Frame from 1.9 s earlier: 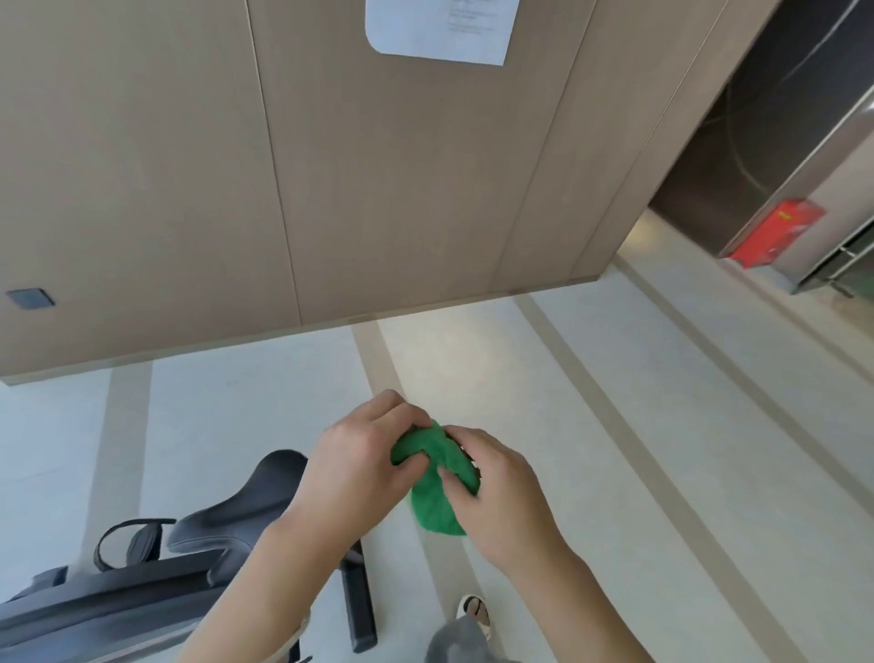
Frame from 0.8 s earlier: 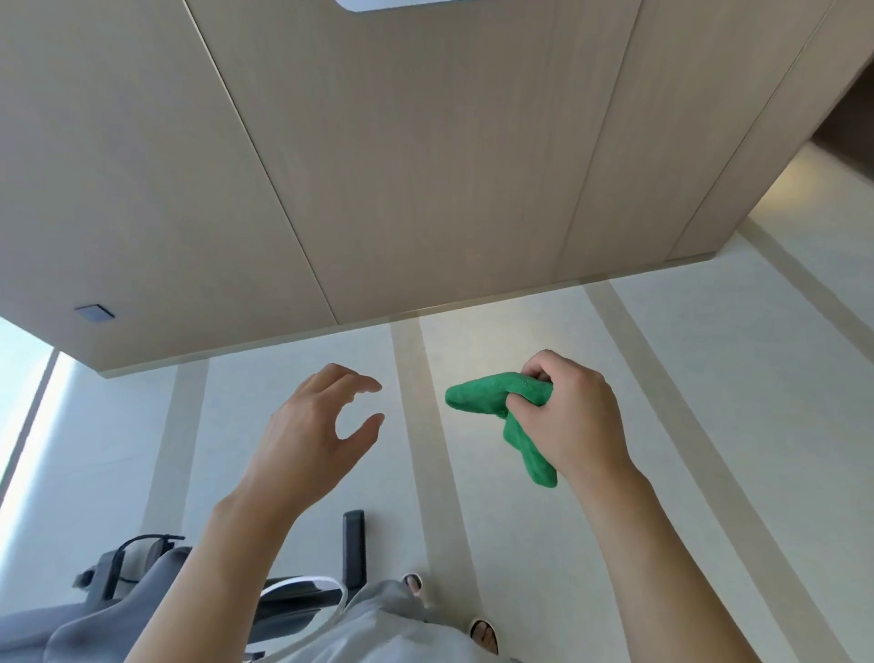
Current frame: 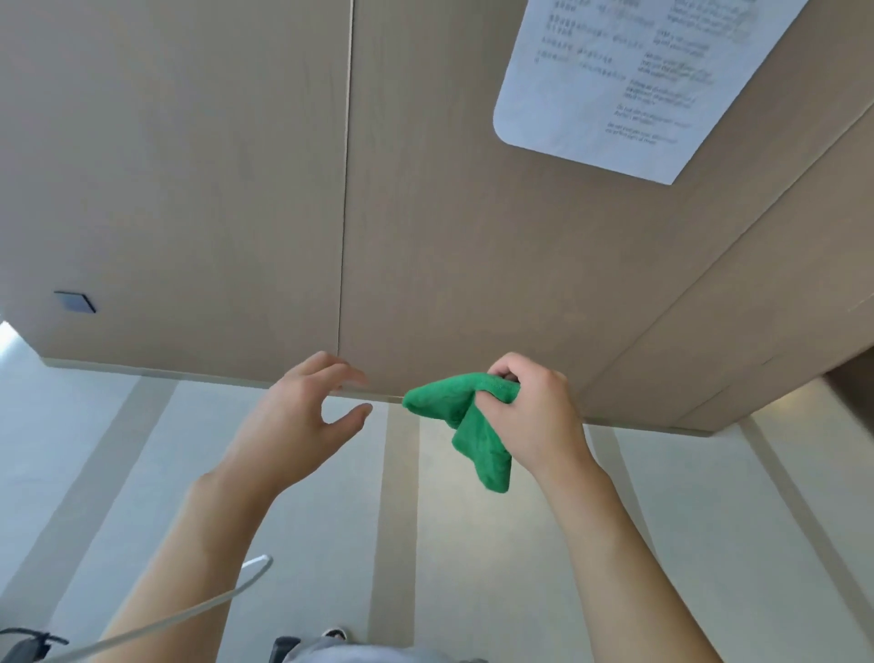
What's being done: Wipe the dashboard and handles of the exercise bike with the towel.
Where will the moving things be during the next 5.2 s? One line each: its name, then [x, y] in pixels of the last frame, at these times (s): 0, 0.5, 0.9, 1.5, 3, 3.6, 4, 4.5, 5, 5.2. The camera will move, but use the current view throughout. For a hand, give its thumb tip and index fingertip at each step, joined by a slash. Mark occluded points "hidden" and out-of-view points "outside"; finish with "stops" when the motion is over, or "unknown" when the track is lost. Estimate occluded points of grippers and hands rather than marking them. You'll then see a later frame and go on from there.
green towel: [472, 417] [325, 319] [273, 243] [180, 247] outside outside outside outside outside outside
left hand: [366, 409]/[366, 387] [179, 346]/[175, 328] [148, 277]/[136, 263] [67, 273]/[52, 268] outside outside outside outside outside outside
right hand: [489, 397]/[493, 394] [334, 293]/[336, 286] [273, 225]/[274, 217] [151, 224]/[155, 225] outside outside outside outside outside outside

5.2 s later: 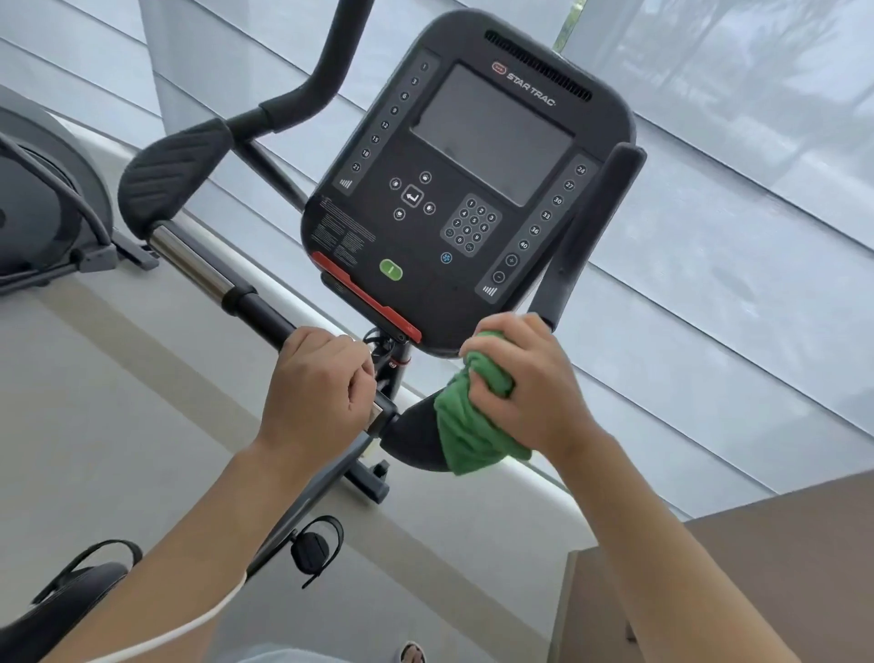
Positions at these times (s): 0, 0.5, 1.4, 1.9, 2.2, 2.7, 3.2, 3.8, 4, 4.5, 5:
green towel: [475, 417] [415, 458] [421, 467] [511, 372] [462, 399] [478, 412] [471, 413] [463, 417] [452, 424] [485, 416] [475, 406]
right hand: [472, 370]/[464, 360] [423, 436]/[435, 433] [380, 458]/[404, 465] [526, 337]/[517, 331] [452, 390]/[454, 336] [426, 374]/[460, 387] [403, 382]/[444, 395] [398, 363]/[441, 374] [448, 347]/[461, 366] [422, 364]/[463, 357] [459, 324]/[481, 343]

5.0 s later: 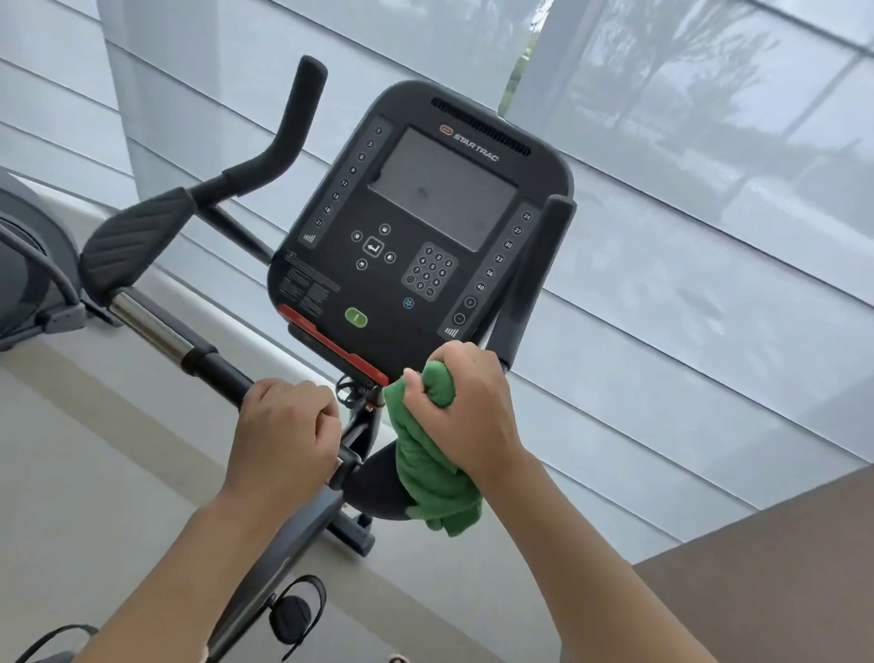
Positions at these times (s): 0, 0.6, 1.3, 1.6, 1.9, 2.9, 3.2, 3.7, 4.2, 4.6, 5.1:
green towel: [433, 451] [581, 284] [547, 245] [556, 234] [532, 252] [554, 247] [542, 230] [506, 335] [498, 344] [514, 316] [534, 253]
left hand: [320, 415]/[328, 432] [443, 315]/[462, 329] [485, 374]/[498, 362] [490, 372]/[496, 368] [486, 374]/[491, 373] [483, 371]/[486, 376] [483, 372]/[486, 378] [488, 409]/[477, 399] [485, 416]/[469, 399] [488, 423]/[476, 395] [497, 427]/[485, 401]
right hand: [413, 372]/[435, 388] [614, 217]/[618, 224] [522, 212]/[536, 203] [533, 207]/[536, 200] [527, 202]/[540, 204] [515, 224]/[527, 220] [532, 210]/[560, 186] [518, 302]/[530, 301] [502, 294]/[527, 290] [507, 265]/[535, 238] [528, 213]/[544, 194]

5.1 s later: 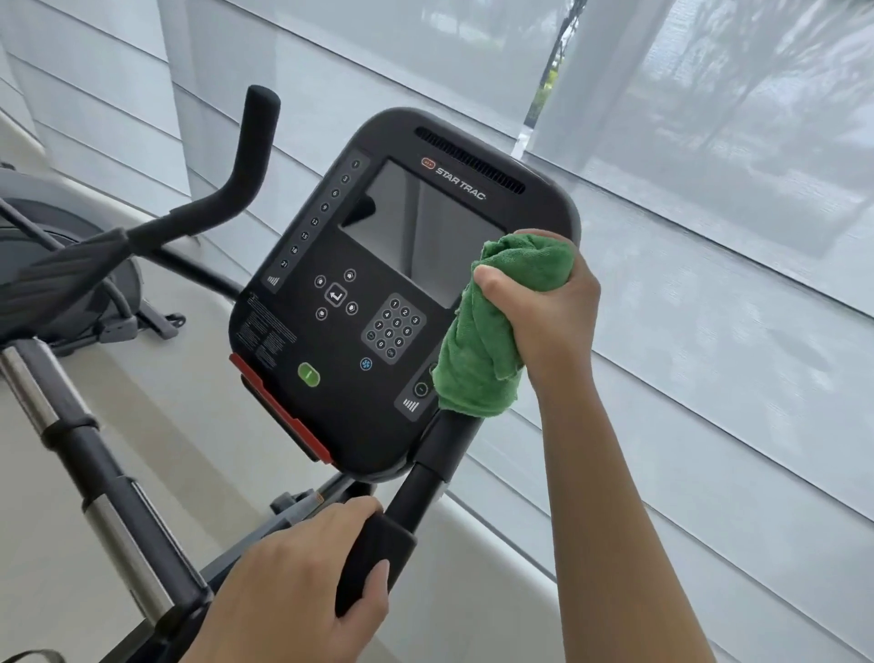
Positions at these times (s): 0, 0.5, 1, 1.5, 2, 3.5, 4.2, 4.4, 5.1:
green towel: [492, 324] [457, 406] [484, 383] [447, 445] [554, 310] [425, 459] [401, 457] [364, 505] [331, 511]
left hand: [391, 584]/[395, 531] [385, 562]/[385, 519] [406, 480]/[389, 509] [397, 489]/[373, 520] [396, 480]/[380, 513] [351, 483]/[331, 520] [207, 468]/[164, 505] [207, 466]/[161, 497] [197, 459]/[172, 505]
right hand: [483, 272]/[510, 246] [455, 363]/[470, 349] [491, 298]/[539, 274] [451, 377]/[459, 407] [557, 259]/[628, 237] [373, 439]/[398, 433] [356, 433]/[389, 427] [328, 481]/[348, 471] [306, 488]/[337, 491]

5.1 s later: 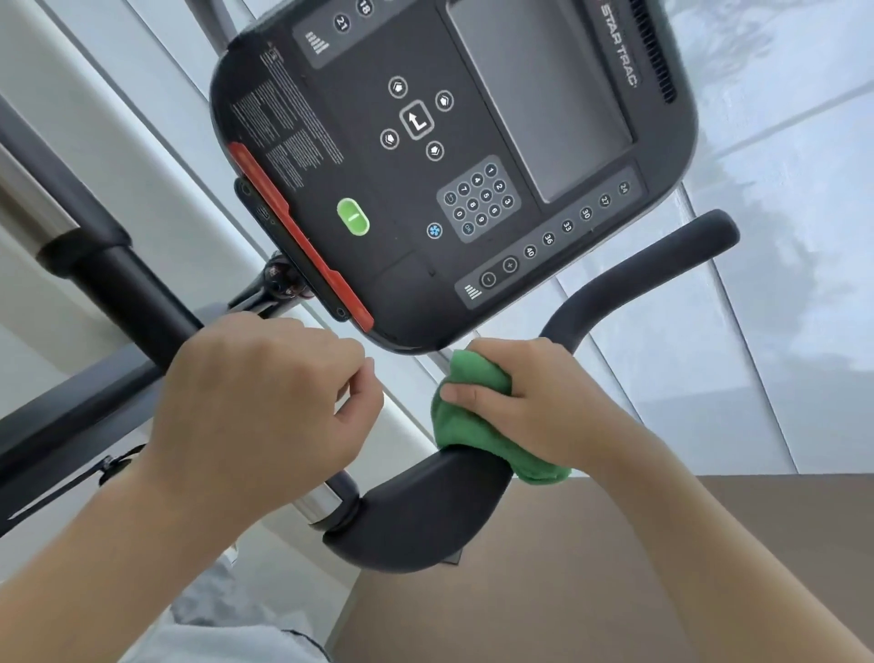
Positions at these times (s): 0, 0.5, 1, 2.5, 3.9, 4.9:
green towel: [485, 417] [519, 403] [522, 399] [506, 442] [449, 462] outside
left hand: [346, 344]/[312, 394] [348, 343]/[315, 396] [346, 341]/[311, 396] [345, 350]/[309, 400] [183, 538]/[227, 497] outside
right hand: [445, 387]/[484, 397] [533, 411]/[483, 389] [482, 417]/[457, 410] [448, 489]/[411, 465] [468, 468]/[474, 387] outside/[44, 80]

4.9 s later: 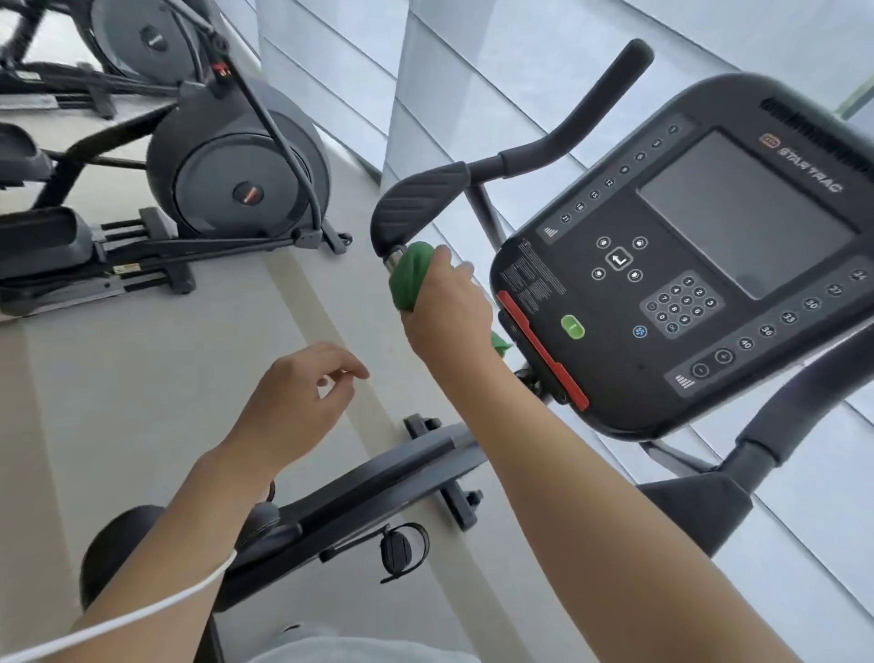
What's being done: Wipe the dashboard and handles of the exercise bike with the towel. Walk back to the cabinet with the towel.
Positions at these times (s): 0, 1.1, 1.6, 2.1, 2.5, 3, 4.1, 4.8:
green towel: [417, 280] [509, 425] [454, 303] [489, 371] [513, 434] [589, 553] outside outside
left hand: [343, 381]/[366, 381] [383, 410]/[406, 415] [386, 424]/[413, 432] [424, 440]/[453, 447] [495, 454]/[518, 421] [578, 581]/[598, 558] outside outside
right hand: [415, 309]/[441, 268] [504, 451]/[518, 405] [428, 323]/[467, 312] [481, 395]/[517, 374] [522, 461]/[533, 412] [595, 579]/[571, 532] outside outside

